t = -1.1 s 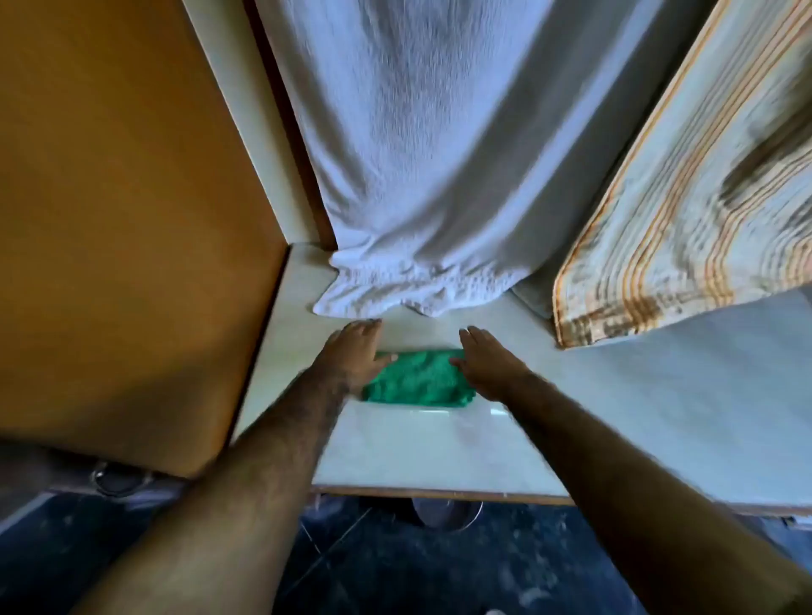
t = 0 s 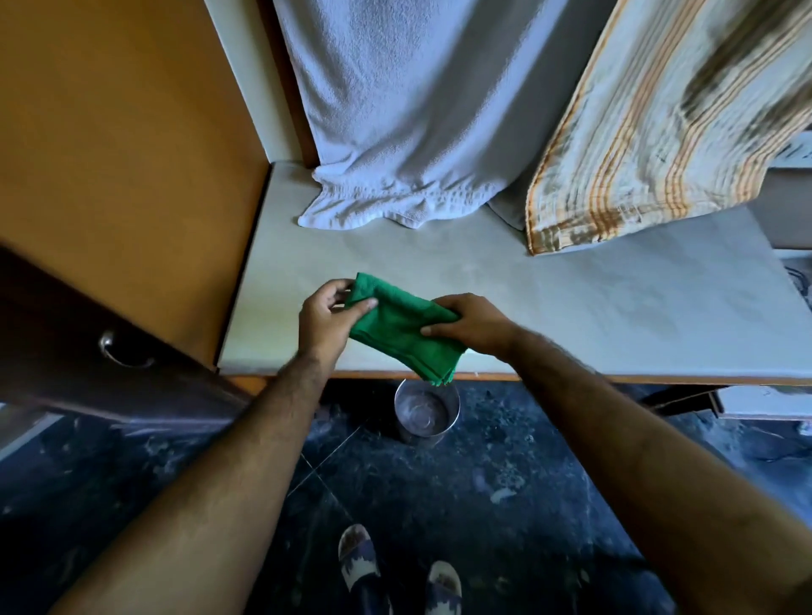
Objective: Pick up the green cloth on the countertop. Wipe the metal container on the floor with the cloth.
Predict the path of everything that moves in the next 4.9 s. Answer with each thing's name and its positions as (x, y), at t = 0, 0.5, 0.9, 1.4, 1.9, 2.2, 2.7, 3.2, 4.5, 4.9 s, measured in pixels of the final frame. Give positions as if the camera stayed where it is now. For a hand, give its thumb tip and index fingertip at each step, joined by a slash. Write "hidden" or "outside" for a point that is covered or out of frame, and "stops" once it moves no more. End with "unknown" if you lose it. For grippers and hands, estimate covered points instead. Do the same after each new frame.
folded green cloth: (403, 327) (385, 485) (358, 457) (369, 429) (402, 429) (402, 425) (399, 439) (408, 439) (418, 434) (410, 420)
perforated metal bin: (426, 410) (426, 410) (426, 410) (423, 417) (413, 435) (415, 435) (420, 448) stops
left hand: (375, 302)/(362, 290) (381, 437)/(393, 445) (354, 434)/(363, 436) (371, 414)/(373, 412) (402, 417)/(398, 404) (401, 407)/(404, 401) (401, 422)/(401, 421) (410, 429)/(404, 412) (420, 426)/(418, 410) (419, 400)/(420, 401)
right hand: (425, 333)/(423, 319) (394, 477)/(378, 461) (384, 460)/(383, 447) (406, 429)/(404, 426) (414, 439)/(420, 443) (423, 447)/(423, 444) (432, 436)/(434, 432) (430, 431)/(432, 428) (432, 437)/(431, 433) (422, 446)/(422, 441)

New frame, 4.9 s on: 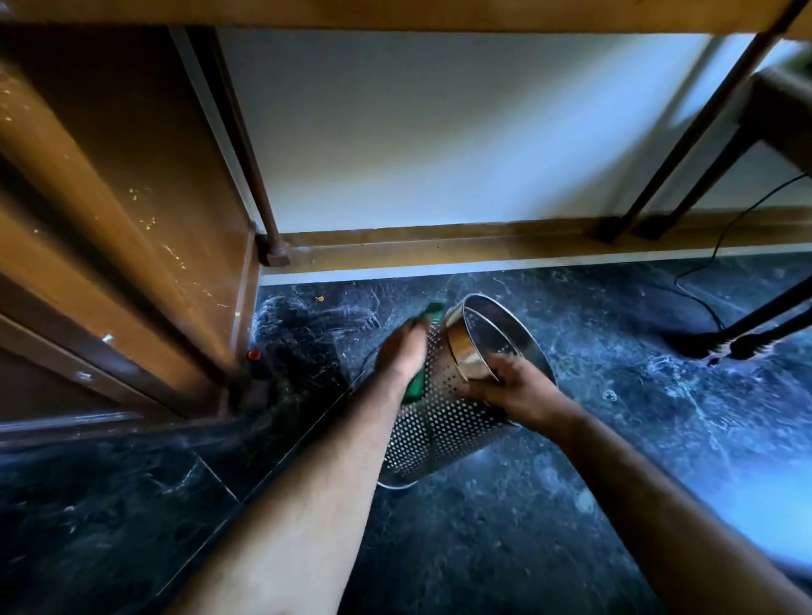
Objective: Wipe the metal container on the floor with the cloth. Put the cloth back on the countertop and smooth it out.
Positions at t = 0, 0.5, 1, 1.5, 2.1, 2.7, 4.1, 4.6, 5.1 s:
folded green cloth: (420, 358) (377, 403) (431, 382) (471, 322) (408, 355) (355, 334) hidden hidden hidden
perforated metal bin: (457, 391) (448, 401) (452, 381) (437, 385) (451, 381) (435, 343) (441, 324) stops
left hand: (435, 306)/(434, 321) (377, 371)/(372, 373) (437, 360)/(426, 333) (494, 307)/(486, 290) (425, 304)/(421, 322) (333, 296)/(328, 295) unknown
right hand: (459, 388)/(455, 381) (475, 350)/(474, 351) (459, 341)/(460, 339) (463, 381)/(467, 378) (443, 375)/(447, 374) (408, 369)/(412, 363) unknown

